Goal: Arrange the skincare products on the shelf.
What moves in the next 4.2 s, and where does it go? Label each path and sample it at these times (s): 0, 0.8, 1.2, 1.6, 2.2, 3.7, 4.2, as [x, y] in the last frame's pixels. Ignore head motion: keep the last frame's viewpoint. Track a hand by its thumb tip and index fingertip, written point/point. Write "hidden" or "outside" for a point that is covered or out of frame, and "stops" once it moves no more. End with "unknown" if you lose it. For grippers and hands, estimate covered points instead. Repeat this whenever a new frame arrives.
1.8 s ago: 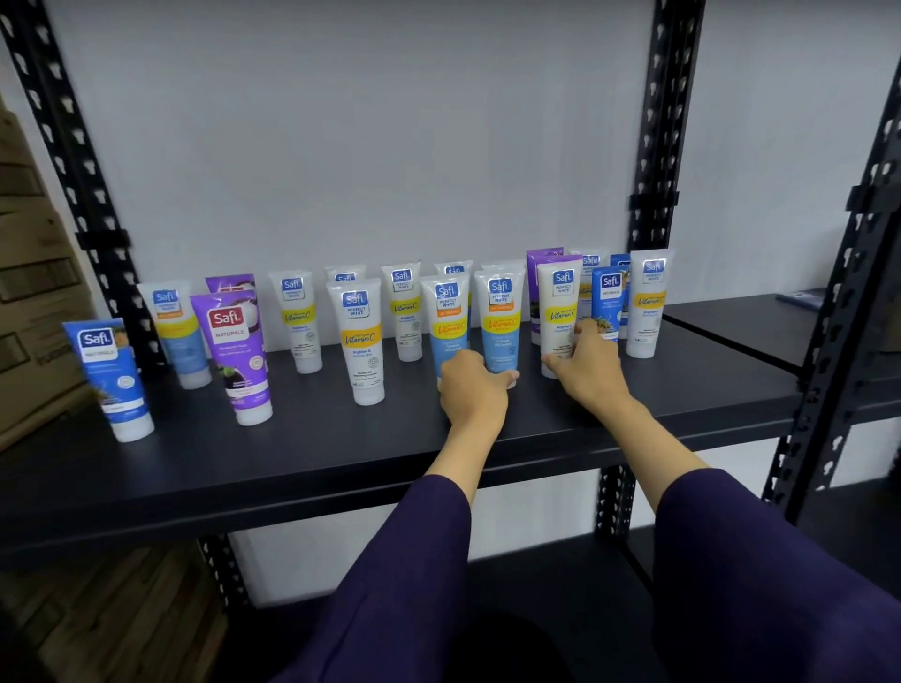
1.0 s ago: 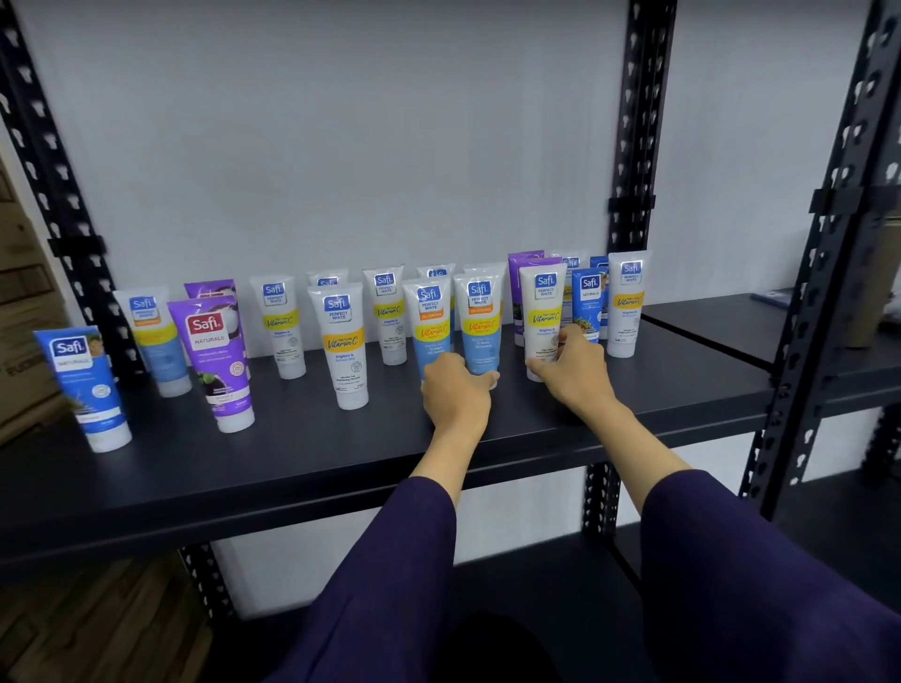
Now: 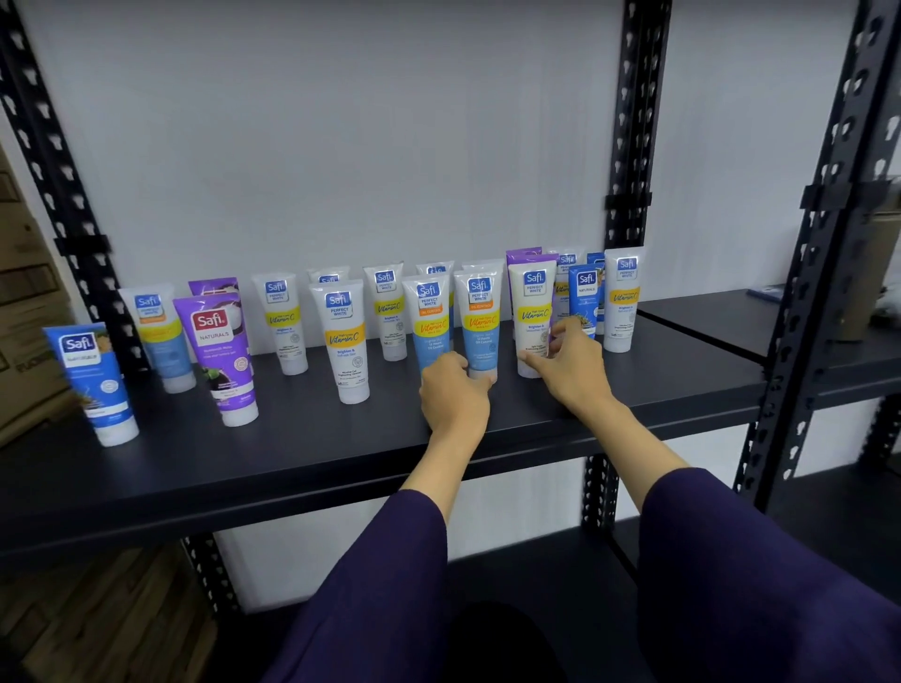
white Safi Vitamin C tube: [483, 265] [483, 265] [483, 265] [484, 269] [439, 151] [313, 367] [377, 347]
purple Safi Naturals tube: [534, 259] [534, 259] [534, 259] [529, 260] [517, 166] [368, 359] [435, 348]
left hand: [490, 372]/[469, 366] [426, 224]/[432, 221] [473, 236]/[477, 229] [475, 272]/[481, 265] [406, 96]/[417, 92] [340, 403]/[313, 369] [400, 379]/[378, 365]
right hand: [522, 353]/[549, 330] [497, 232]/[492, 228] [522, 245]/[515, 241] [528, 267]/[525, 255] [532, 117]/[533, 110] [354, 391]/[373, 345] [421, 372]/[442, 337]

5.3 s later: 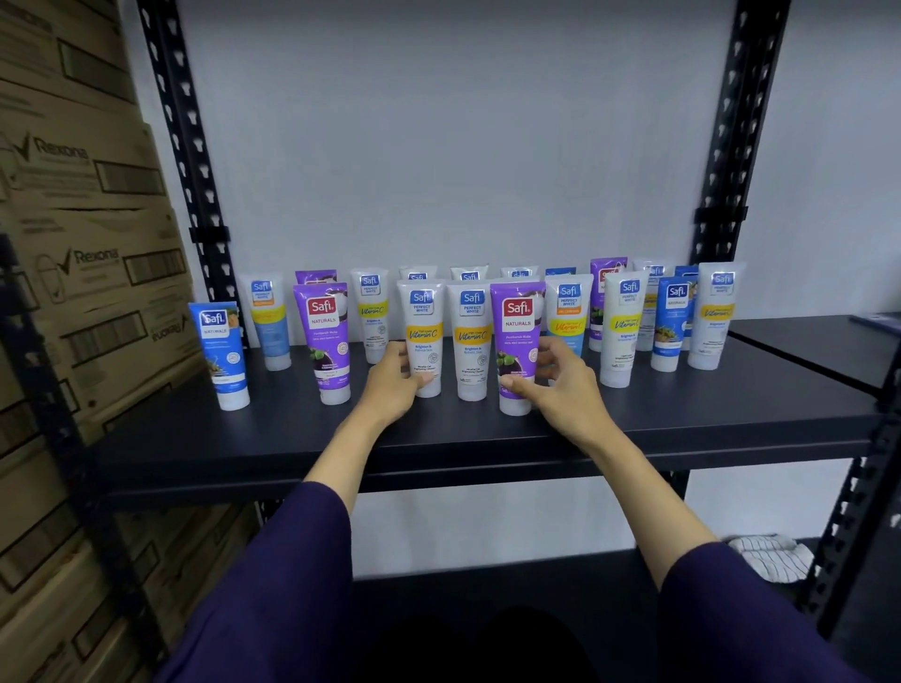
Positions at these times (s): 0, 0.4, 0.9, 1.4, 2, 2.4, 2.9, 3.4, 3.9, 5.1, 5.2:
purple Safi Naturals tube: [517, 346] [438, 354] [365, 350] [354, 341] stops
purple Safi Naturals tube: [327, 344] [327, 344] [324, 342] [303, 344] stops
left hand: [429, 374]/[415, 350] [366, 358]/[357, 340] [359, 382]/[314, 336] [325, 384]/[300, 354] [322, 386]/[286, 359] [400, 383]/[389, 351] [431, 376]/[412, 308] [429, 376]/[408, 309] [499, 372]/[493, 348] [621, 359]/[611, 337] [658, 352]/[648, 330]
right hand: [502, 373]/[522, 344] [425, 388]/[443, 349] [344, 383]/[367, 348] [337, 377]/[360, 347] [358, 374]/[373, 351] [449, 374]/[462, 354] [465, 375]/[487, 304] [462, 375]/[480, 304] [563, 362]/[574, 345] [670, 353]/[682, 345] [700, 352]/[710, 346]

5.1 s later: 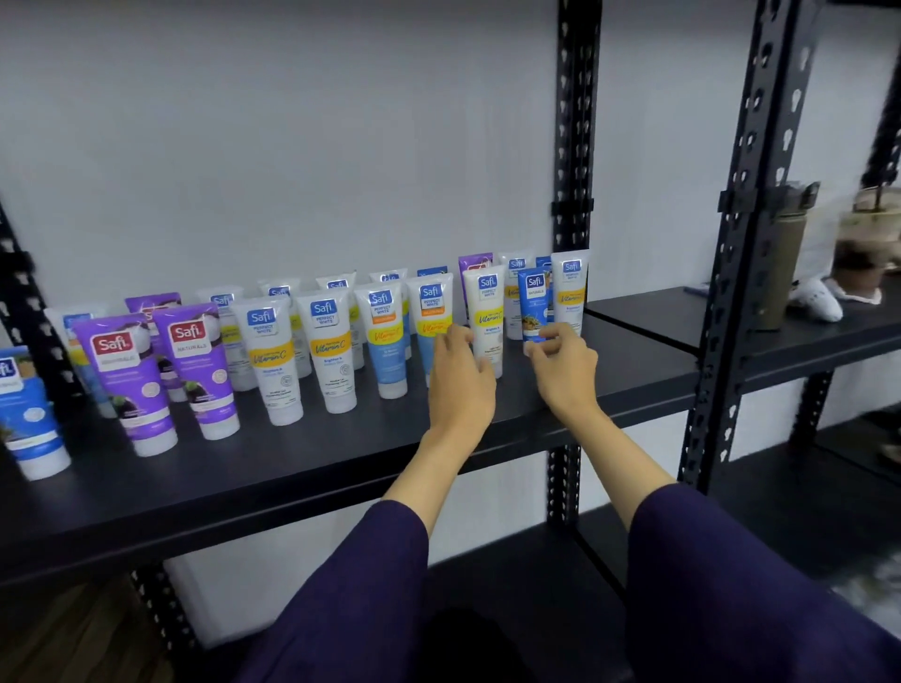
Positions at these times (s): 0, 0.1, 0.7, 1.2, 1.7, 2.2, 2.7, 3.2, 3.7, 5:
small blue Safi Naturals tube: [534, 308] [534, 308] [535, 303] [538, 309] [510, 325] [410, 353] [363, 343] [137, 376] [146, 371] [531, 333]
white Safi Vitamin C tube: [569, 294] [569, 294] [569, 294] [588, 298] [568, 316] [485, 339] [437, 346] [273, 375] [263, 372] [262, 372]
left hand: [485, 353]/[473, 332] [516, 342]/[506, 322] [561, 331]/[519, 286] [552, 338]/[519, 285] [525, 354]/[488, 295] [427, 382]/[389, 329] [382, 380]/[349, 336] [173, 415]/[114, 374] [181, 410]/[125, 376] [503, 383]/[491, 375]
right hand: [530, 341]/[540, 332] [555, 336]/[563, 329] [564, 318]/[600, 277] [569, 320]/[596, 278] [543, 341]/[572, 291] [464, 373]/[484, 332] [425, 387]/[433, 350] [260, 425]/[273, 384] [250, 421]/[275, 378] [513, 348]/[547, 314]

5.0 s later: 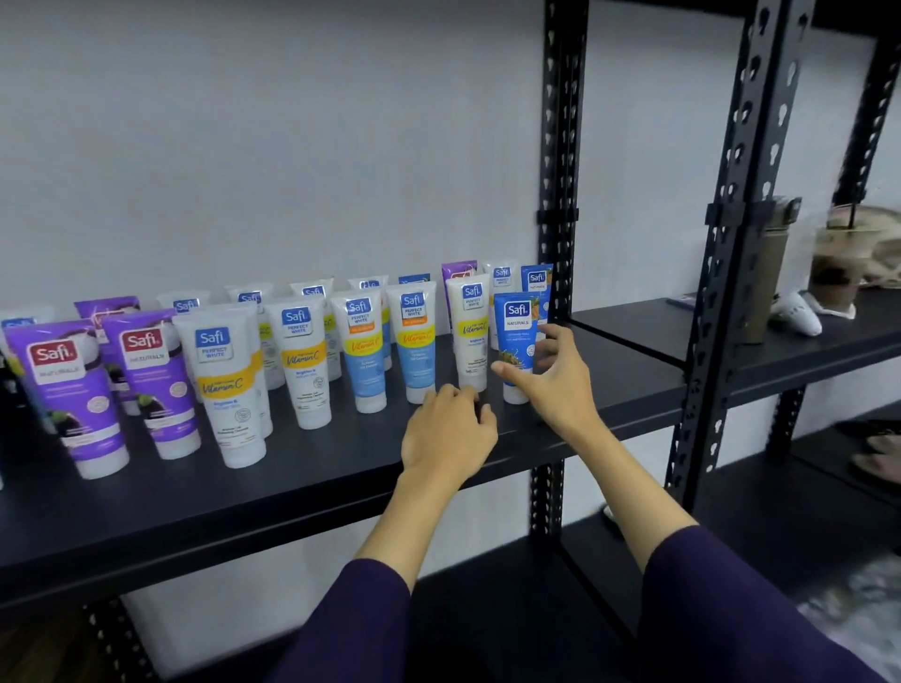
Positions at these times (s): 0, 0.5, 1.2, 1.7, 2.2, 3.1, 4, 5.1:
small blue Safi Naturals tube: [538, 289] [538, 289] [538, 289] [538, 289] [536, 301] [559, 316] [569, 313] [578, 311]
white Safi Vitamin C tube: [501, 282] [501, 282] [501, 282] [501, 282] [500, 290] [530, 354] [538, 335] [540, 313]
left hand: [487, 397]/[474, 389] [485, 398]/[472, 388] [495, 365]/[495, 356] [513, 238]/[517, 232] [505, 274]/[508, 258] [583, 283]/[582, 288] [555, 366]/[543, 338] [560, 314]/[537, 274]
right hand: [497, 361]/[533, 326] [495, 361]/[515, 339] [547, 335]/[551, 329] [548, 267]/[549, 252] [518, 303]/[533, 264] [538, 314]/[560, 280] [558, 324]/[579, 305] [565, 326]/[588, 305]

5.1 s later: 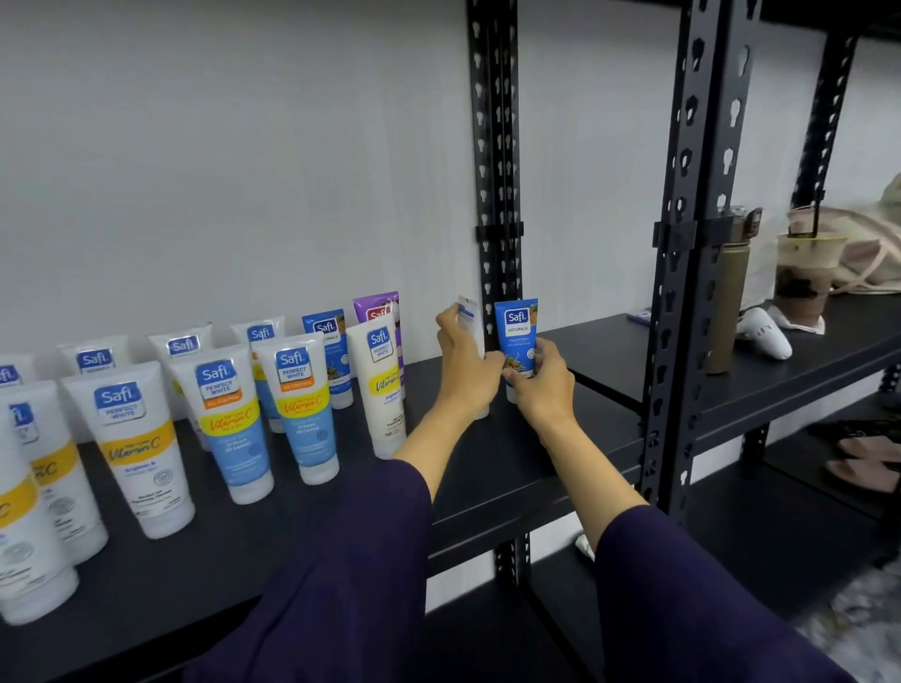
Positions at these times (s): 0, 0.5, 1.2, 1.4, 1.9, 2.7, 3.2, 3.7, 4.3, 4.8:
small blue Safi Naturals tube: [432, 388] [432, 388] [432, 388] [432, 388] [432, 388] [432, 388] [432, 388] outside outside [492, 637]
small blue Safi Naturals tube: [518, 346] [515, 349] [453, 378] stops
white Safi Vitamin C tube: [473, 352] [481, 342] [483, 331] stops
left hand: [494, 354]/[465, 308] [487, 359]/[473, 341] [398, 398]/[364, 351] [398, 403]/[353, 366] [400, 431]/[360, 406] outside/[510, 665] outside outside outside [467, 682]/[476, 638]
right hand: [504, 366]/[530, 339] [502, 370]/[518, 350] [445, 405]/[457, 375] [448, 406]/[461, 376] [454, 408]/[474, 377] outside/[548, 667] outside outside outside [528, 679]/[505, 613]

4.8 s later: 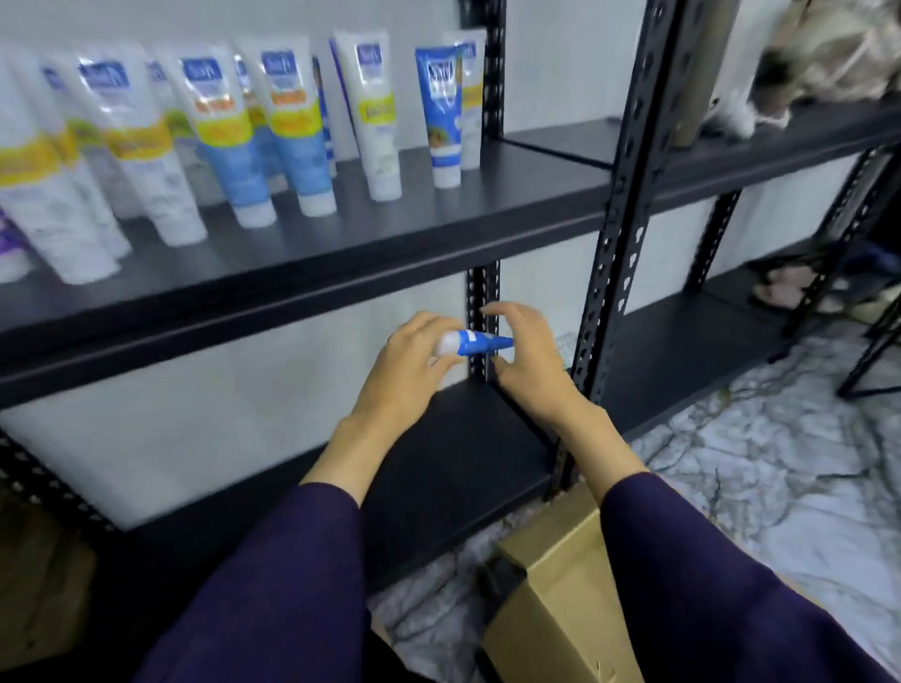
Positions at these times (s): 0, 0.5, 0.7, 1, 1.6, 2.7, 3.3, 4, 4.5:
small blue Safi Naturals tube: [474, 342] [493, 215] [517, 184] [484, 96] [498, 115] [483, 110] stops
white Safi Vitamin C tube: [470, 99] [470, 99] [470, 99] [470, 99] [470, 99] [470, 99] [470, 99] [462, 60] outside
left hand: [458, 353]/[464, 327] [485, 202]/[468, 183] [395, 165]/[386, 154] [402, 193]/[392, 192] [434, 187]/[427, 188] [407, 183]/[359, 156] [420, 190]/[380, 179] [458, 181]/[449, 180] [457, 182]/[451, 181]
right hand: [502, 362]/[486, 318] [514, 208]/[513, 210] [518, 156]/[520, 155] [482, 63]/[483, 70] [471, 150]/[500, 125] [476, 159]/[491, 136] [504, 119]/[519, 106] [457, 32]/[450, 29] outside

